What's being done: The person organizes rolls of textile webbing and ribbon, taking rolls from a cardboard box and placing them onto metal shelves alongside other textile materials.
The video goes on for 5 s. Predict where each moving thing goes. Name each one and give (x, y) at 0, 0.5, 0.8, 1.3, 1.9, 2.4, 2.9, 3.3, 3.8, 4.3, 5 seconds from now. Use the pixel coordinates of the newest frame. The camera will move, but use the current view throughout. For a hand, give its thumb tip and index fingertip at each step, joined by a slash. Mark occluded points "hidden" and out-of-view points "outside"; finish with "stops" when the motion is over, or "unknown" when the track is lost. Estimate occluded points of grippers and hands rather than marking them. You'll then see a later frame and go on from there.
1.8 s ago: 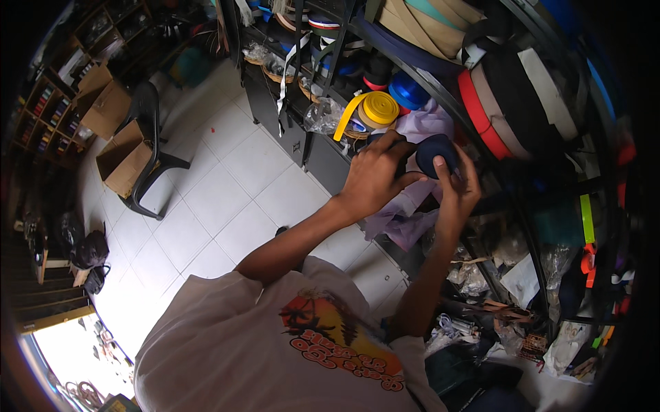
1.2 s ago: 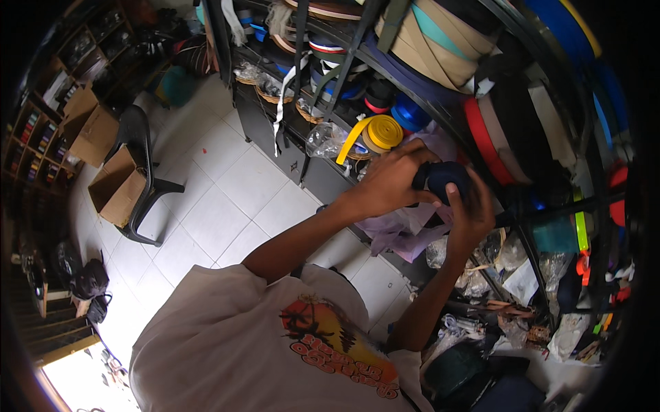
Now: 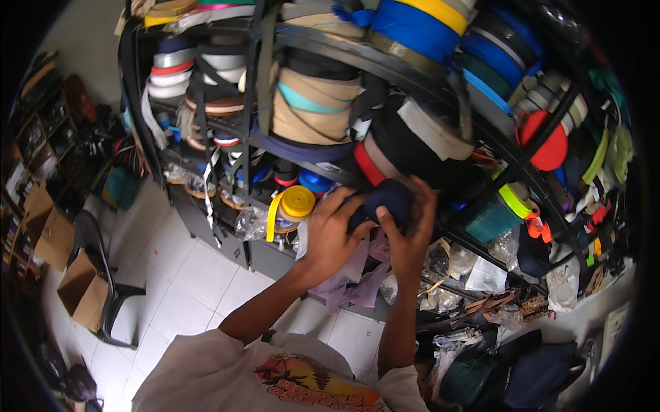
navy webbing roll: (391, 203) (407, 205) (419, 211) (438, 245) (377, 239) (311, 225) (306, 204) (303, 192) stops
black webbing roll: (358, 211) (363, 221) (375, 222) (397, 238) (340, 233) (285, 240) (286, 220) (292, 209) (264, 232) (281, 226) (297, 229)
left hand: (368, 224)/(365, 198) (377, 222)/(379, 203) (388, 231)/(393, 198) (405, 254)/(421, 222) (358, 258)/(363, 229) (299, 246)/(294, 227) (297, 219)/(292, 211) (302, 209)/(297, 206) (272, 220)/(266, 213) (279, 206)/(282, 204) (284, 214)/(288, 206)
right hand: (381, 208)/(414, 181) (394, 205)/(427, 195) (409, 218)/(441, 209) (431, 259)/(450, 229) (372, 251)/(393, 223) (315, 226)/(324, 212) (308, 200)/(319, 196) (302, 188)/(311, 188) (293, 197)/(312, 183) (278, 229)/(287, 207) (295, 235)/(305, 220)

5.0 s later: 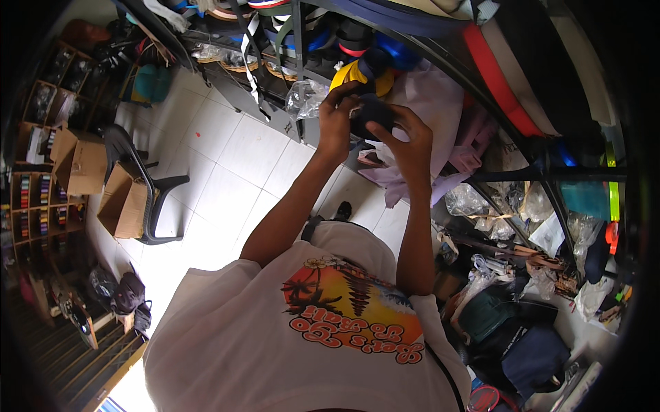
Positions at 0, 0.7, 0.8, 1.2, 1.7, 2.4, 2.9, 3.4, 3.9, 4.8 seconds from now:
black webbing roll: (370, 117) (382, 128) (382, 135) (378, 148) (377, 158) (375, 144) (385, 143) (388, 125) (392, 95) hidden
left hand: (352, 95)/(358, 84) (372, 121)/(379, 107) (379, 131)/(383, 120) (373, 128)/(370, 123) (371, 137)/(368, 139) (356, 119)/(367, 129) (369, 139)/(370, 122) (388, 130)/(375, 109) (395, 75)/(380, 79) (407, 57)/(412, 52)
right hand: (368, 127)/(383, 107) (356, 152)/(364, 128) (356, 157)/(364, 136) (361, 159)/(371, 134) (360, 180)/(371, 145) (368, 162)/(380, 129) (365, 152)/(381, 126) (377, 142)/(383, 114) (382, 116)/(400, 85) (411, 64)/(419, 58)

